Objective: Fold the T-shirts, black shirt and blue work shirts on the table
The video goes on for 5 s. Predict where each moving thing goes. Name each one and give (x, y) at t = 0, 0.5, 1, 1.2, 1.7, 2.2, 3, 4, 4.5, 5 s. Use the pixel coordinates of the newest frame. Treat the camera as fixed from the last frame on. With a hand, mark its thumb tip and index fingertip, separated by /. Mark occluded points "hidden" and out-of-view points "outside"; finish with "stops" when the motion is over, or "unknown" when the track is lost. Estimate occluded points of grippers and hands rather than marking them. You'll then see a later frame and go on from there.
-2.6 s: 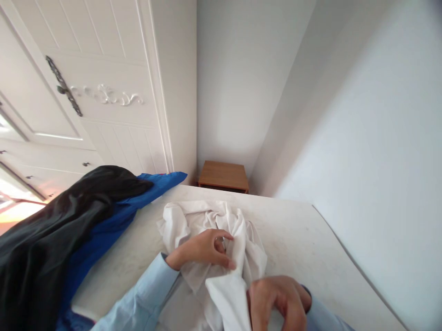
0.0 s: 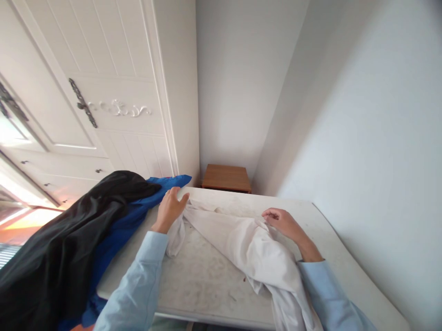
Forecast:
white T-shirt with red leaf print: (249, 248) (245, 244) (234, 238) (233, 239) (229, 225) (246, 219) (231, 252) (227, 256) (234, 260) (233, 262)
left hand: (186, 194)/(180, 190) (179, 207)/(180, 204) (174, 192)/(175, 189) (178, 199)/(180, 190) (137, 188)/(141, 182) (102, 109)/(105, 105) (208, 220)/(201, 206) (181, 213)/(170, 201) (220, 250)/(219, 224) (220, 250)/(218, 226)
right hand: (263, 217)/(261, 217) (264, 220)/(263, 221) (275, 202)/(273, 201) (251, 229)/(247, 218) (295, 199)/(291, 199) (337, 119)/(326, 125) (279, 222)/(280, 210) (297, 216)/(301, 213) (307, 224)/(311, 226) unknown

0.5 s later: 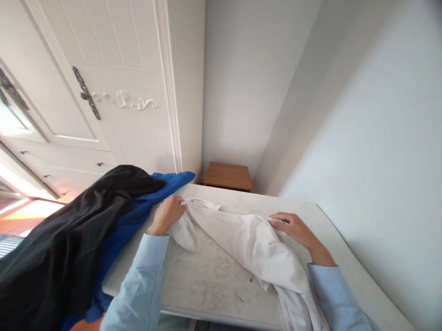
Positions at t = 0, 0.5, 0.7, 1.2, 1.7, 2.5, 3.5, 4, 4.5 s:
white T-shirt with red leaf print: (252, 245) (241, 238) (240, 239) (241, 225) (265, 221) (235, 252) (232, 256) (239, 260) (238, 262)
left hand: (184, 205)/(185, 201) (181, 189)/(181, 186) (184, 196)/(186, 187) (147, 184)/(151, 178) (116, 99)/(118, 95) (213, 218)/(206, 204) (186, 210)/(175, 198) (226, 250)/(224, 223) (226, 250)/(223, 225)
right hand: (272, 221)/(269, 222) (285, 204)/(280, 202) (259, 229)/(254, 219) (308, 201)/(302, 201) (364, 119)/(349, 126) (283, 224)/(284, 211) (303, 218)/(306, 215) (315, 226)/(318, 229) unknown

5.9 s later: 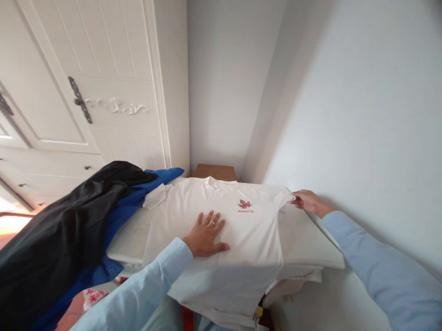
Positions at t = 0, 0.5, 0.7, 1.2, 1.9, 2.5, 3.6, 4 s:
left hand: (231, 247)/(225, 220) (234, 222)/(227, 204) (226, 217)/(220, 203) (217, 211)/(209, 199) (179, 198)/(179, 194) (149, 179)/(146, 175) (139, 170)/(141, 172) (159, 189)/(148, 181)

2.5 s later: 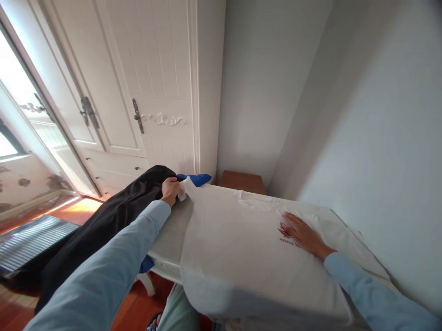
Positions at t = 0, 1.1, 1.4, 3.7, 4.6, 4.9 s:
white T-shirt with red leaf print: (252, 257) (250, 257) (249, 257) (245, 259) (240, 257) (241, 258)
left hand: (181, 183)/(179, 179) (174, 175)/(175, 176) (188, 194)/(180, 185) (262, 233)/(257, 217) stops
right hand: (283, 226)/(281, 217) (282, 227)/(281, 219) (282, 227)/(281, 218) (357, 248)/(361, 247) (353, 225)/(356, 230) (333, 216)/(332, 214)

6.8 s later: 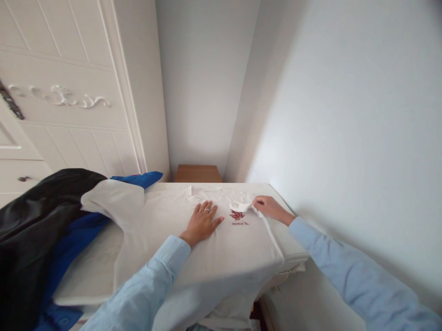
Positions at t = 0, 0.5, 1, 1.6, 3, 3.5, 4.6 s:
white T-shirt with red leaf print: (206, 253) (206, 251) (207, 252) (209, 252) (207, 244) (213, 247) (207, 246)
left hand: (221, 218)/(216, 206) (221, 218)/(216, 206) (222, 218)/(217, 206) (225, 219)/(218, 206) (104, 197)/(102, 194) (184, 192)/(184, 181) (151, 224)/(160, 220)
right hand: (254, 203)/(256, 209) (246, 226)/(245, 216) (252, 210)/(250, 213) (241, 203)/(240, 196) (220, 203)/(218, 197) (221, 204)/(220, 199) (188, 195)/(187, 198)

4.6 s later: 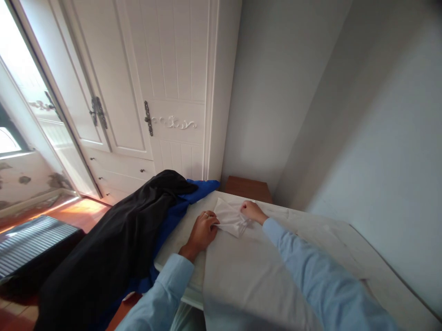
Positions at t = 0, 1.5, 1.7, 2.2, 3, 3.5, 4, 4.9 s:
white T-shirt with red leaf print: (259, 271) (268, 274) (268, 274) (268, 274) (274, 277) (272, 272) (275, 277) (275, 277)
left hand: (212, 226)/(220, 225) (248, 222)/(242, 210) (251, 227)/(244, 210) (250, 216)/(244, 208) (242, 271)/(235, 246) (240, 250)/(234, 233) (238, 252)/(231, 231) (218, 229)/(216, 216)
right hand: (243, 208)/(242, 211) (285, 226)/(285, 216) (294, 230)/(293, 221) (296, 229)/(295, 221) (302, 275)/(294, 254) (290, 249)/(283, 234) (302, 257)/(300, 240) (253, 234)/(246, 221)

